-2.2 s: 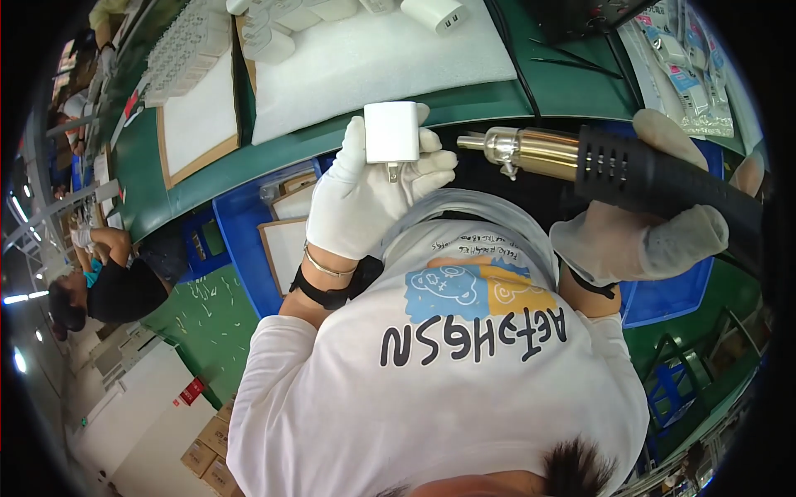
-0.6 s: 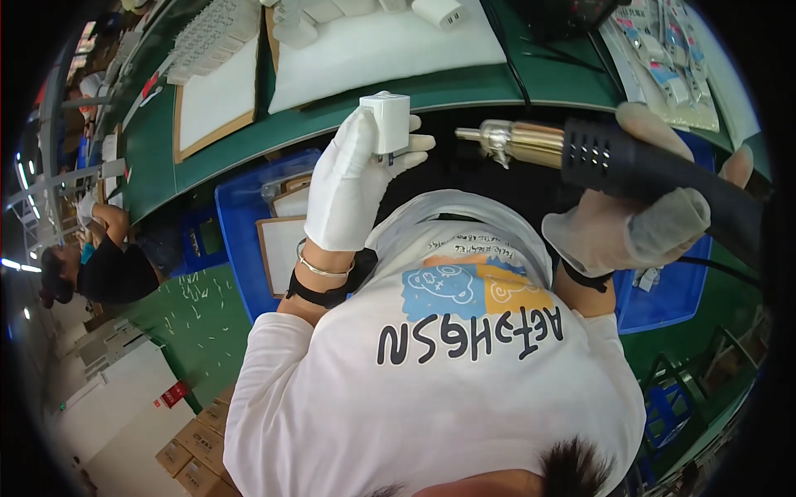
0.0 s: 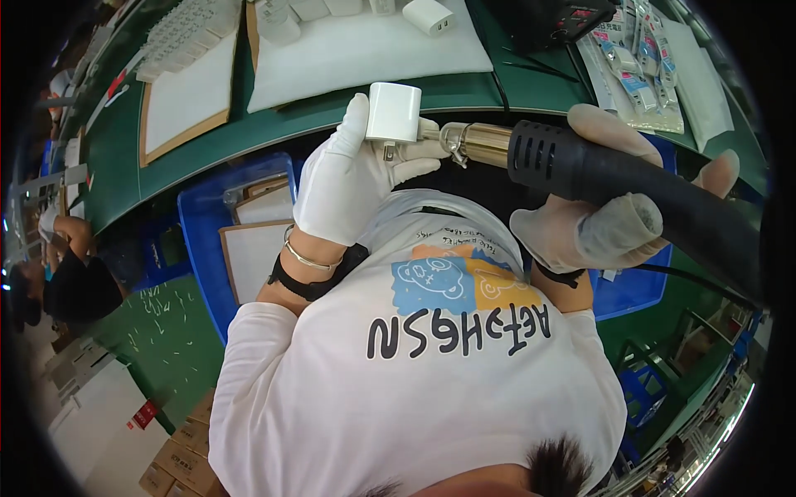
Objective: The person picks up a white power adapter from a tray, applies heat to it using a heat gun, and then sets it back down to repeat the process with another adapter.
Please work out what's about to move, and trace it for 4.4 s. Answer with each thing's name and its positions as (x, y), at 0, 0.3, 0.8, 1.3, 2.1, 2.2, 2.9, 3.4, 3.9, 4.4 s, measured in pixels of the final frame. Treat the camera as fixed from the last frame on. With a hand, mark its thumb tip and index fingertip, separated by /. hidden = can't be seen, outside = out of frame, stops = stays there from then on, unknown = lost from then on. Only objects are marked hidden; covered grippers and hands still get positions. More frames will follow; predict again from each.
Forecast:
black heat gun with metal nozzle: (572, 166) (588, 150) (568, 103) (580, 98) (588, 103) (604, 106) (571, 106) (580, 78) (602, 85) (603, 87)
white USB power adapter: (393, 113) (398, 105) (396, 88) (395, 84) (390, 78) (371, 70) (359, 71) (140, 97) hidden hidden
white USB power adapter: (279, 25) (279, 25) (279, 25) (279, 25) (279, 25) (279, 25) (279, 25) (279, 25) (279, 25) (264, 44)
left hand: (347, 97)/(411, 106) (354, 86)/(416, 98) (348, 70)/(408, 82) (347, 66)/(408, 80) (357, 58)/(396, 71) (365, 62)/(372, 62) (385, 91)/(317, 36) (152, 93)/(138, 85) (170, 59)/(155, 44) (291, 55)/(261, 35)
right hand: (662, 200)/(703, 134) (669, 179)/(703, 117) (653, 108)/(674, 63) (658, 108)/(671, 67) (665, 111)/(674, 77) (669, 112)/(678, 78) (661, 131)/(664, 97) (638, 90)/(631, 58) (653, 95)/(647, 69) (655, 110)/(645, 76)

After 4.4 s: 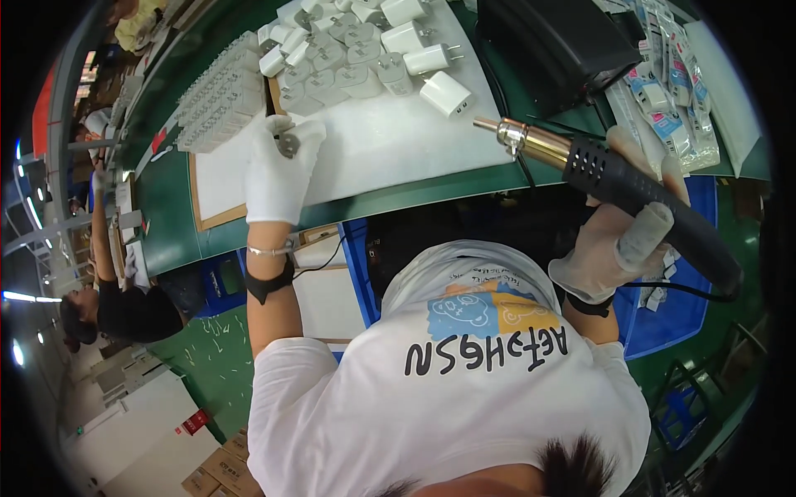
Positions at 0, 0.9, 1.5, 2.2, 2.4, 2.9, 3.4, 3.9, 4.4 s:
black heat gun with metal nozzle: (618, 181) (613, 192) (583, 240) (606, 221) (603, 215) (590, 211) (578, 202) (565, 210) (564, 224)
white USB power adapter: (290, 140) (417, 208) (426, 218) (426, 217) (438, 218) (430, 213) stops
left hand: (319, 140)/(287, 119) (435, 235)/(410, 181) (444, 239)/(421, 188) (448, 235)/(426, 186) (448, 246)/(425, 181) (441, 239)/(421, 178) (440, 234)/(417, 178) stops
right hand: (668, 219)/(669, 151) (691, 226)/(668, 136) (656, 250)/(637, 172) (667, 237)/(655, 159) (667, 229)/(660, 157) (672, 224)/(665, 152) (661, 216)/(646, 136) (648, 232)/(622, 150) (644, 239)/(600, 167)

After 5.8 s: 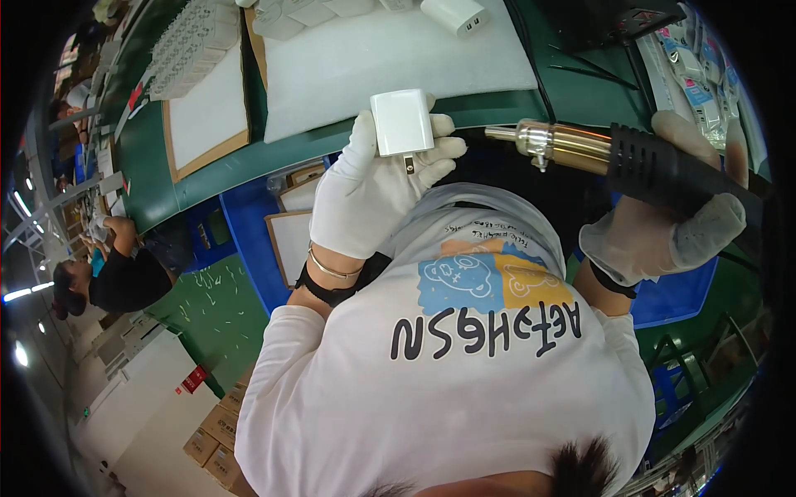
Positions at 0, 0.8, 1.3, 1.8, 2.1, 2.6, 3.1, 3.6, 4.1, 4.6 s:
black heat gun with metal nozzle: (653, 170) (579, 155) (573, 151) (580, 140) (584, 143) (586, 149) (589, 162) (586, 162) (630, 178) (615, 206)
white USB power adapter: (402, 122) (411, 125) (414, 129) (422, 137) (425, 139) (422, 136) (420, 134) (418, 133) (390, 123) (412, 133)
left hand: (347, 112)/(425, 101) (368, 113)/(425, 105) (375, 120)/(428, 107) (383, 123)/(436, 112) stops
right hand: (732, 209)/(715, 121) (614, 174)/(579, 73) (595, 179)/(577, 93) (591, 186)/(579, 106) (602, 189)/(601, 127) (565, 165)/(585, 135) (607, 188)/(623, 148) (599, 190)/(603, 132) (649, 203)/(716, 174) (691, 247)/(745, 208)

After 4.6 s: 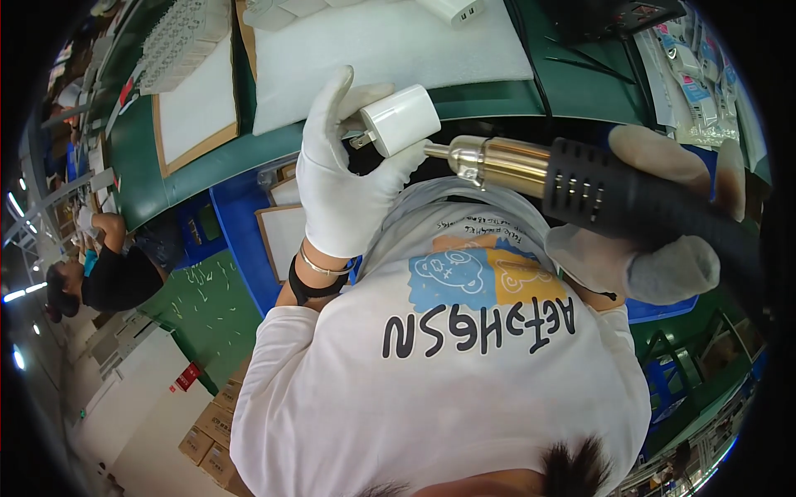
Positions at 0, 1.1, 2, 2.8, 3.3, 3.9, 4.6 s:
black heat gun with metal nozzle: (609, 196) (643, 159) (658, 172) (648, 160) (628, 167) (610, 158) (597, 152)
white USB power adapter: (400, 121) (156, 96) hidden hidden hidden hidden hidden
white USB power adapter: (266, 16) (266, 16) (271, 32) (331, 62) (413, 126) (421, 137) hidden
left hand: (424, 151)/(346, 70) (164, 97)/(149, 88) (282, 51)/(253, 30) (356, 88)/(314, 34) (425, 158)/(396, 95) (436, 166)/(413, 109) unknown
right hand: (688, 240)/(744, 201) (704, 200)/(703, 126) (723, 217)/(726, 137) (726, 219)/(710, 119) (674, 222)/(692, 152) (663, 178)/(672, 104) (693, 177)/(641, 90)

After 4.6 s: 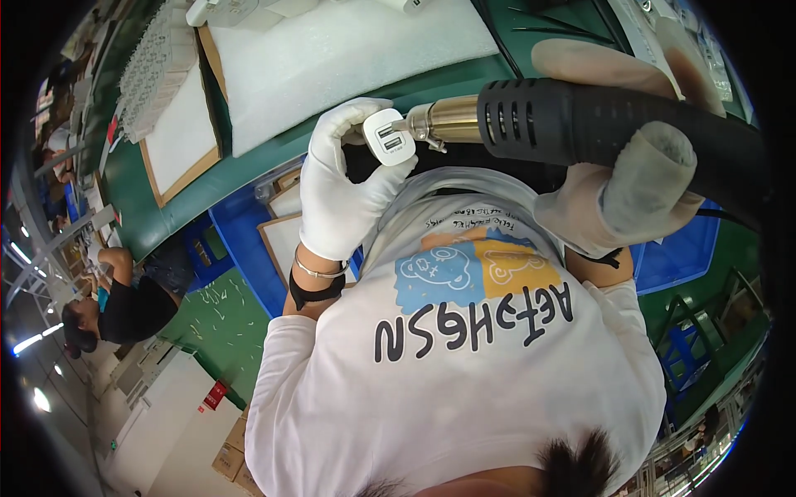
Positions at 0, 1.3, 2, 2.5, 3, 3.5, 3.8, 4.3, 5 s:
black heat gun with metal nozzle: (566, 122) (552, 107) (621, 109) (578, 127) (565, 129) (536, 134) (537, 138) (556, 137) (579, 127)
white USB power adapter: hidden (398, 136) (374, 143) (369, 149) (371, 144) (365, 140) (365, 141) (357, 137) (348, 135)
right hand: (682, 135)/(609, 44) (569, 137)/(588, 127) (712, 154)/(654, 57) (701, 147)/(668, 48) (677, 124)/(632, 36) (661, 140)/(597, 58) (660, 137)/(588, 66) (671, 171)/(581, 91) (673, 163)/(585, 86)

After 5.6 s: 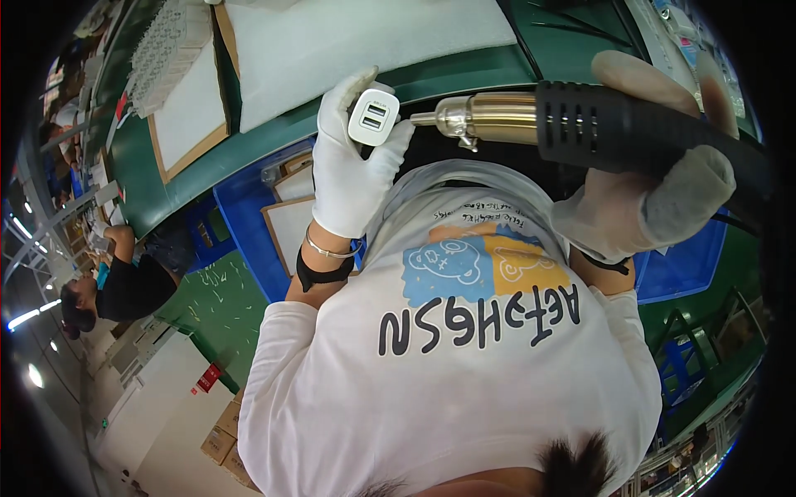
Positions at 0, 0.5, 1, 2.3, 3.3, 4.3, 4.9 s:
black heat gun with metal nozzle: (601, 128) (652, 122) (656, 116) (658, 128) (691, 146) (637, 164) (629, 123)
white USB power adapter: (373, 117) (375, 119) (369, 105) (151, 114) hidden hidden hidden
white USB power adapter: outside outside outside outside outside (416, 122) (422, 107)
left hand: (409, 131)/(370, 73) (322, 107)/(391, 75) (316, 99)/(387, 75) (161, 116)/(148, 106) outside (429, 149)/(406, 92) (445, 138)/(414, 78)
right hand: (716, 166)/(678, 79) (732, 162)/(710, 81) (734, 156)/(709, 79) (722, 151)/(695, 86) (750, 193)/(731, 112) (759, 193)/(712, 88) (748, 191)/(675, 91)

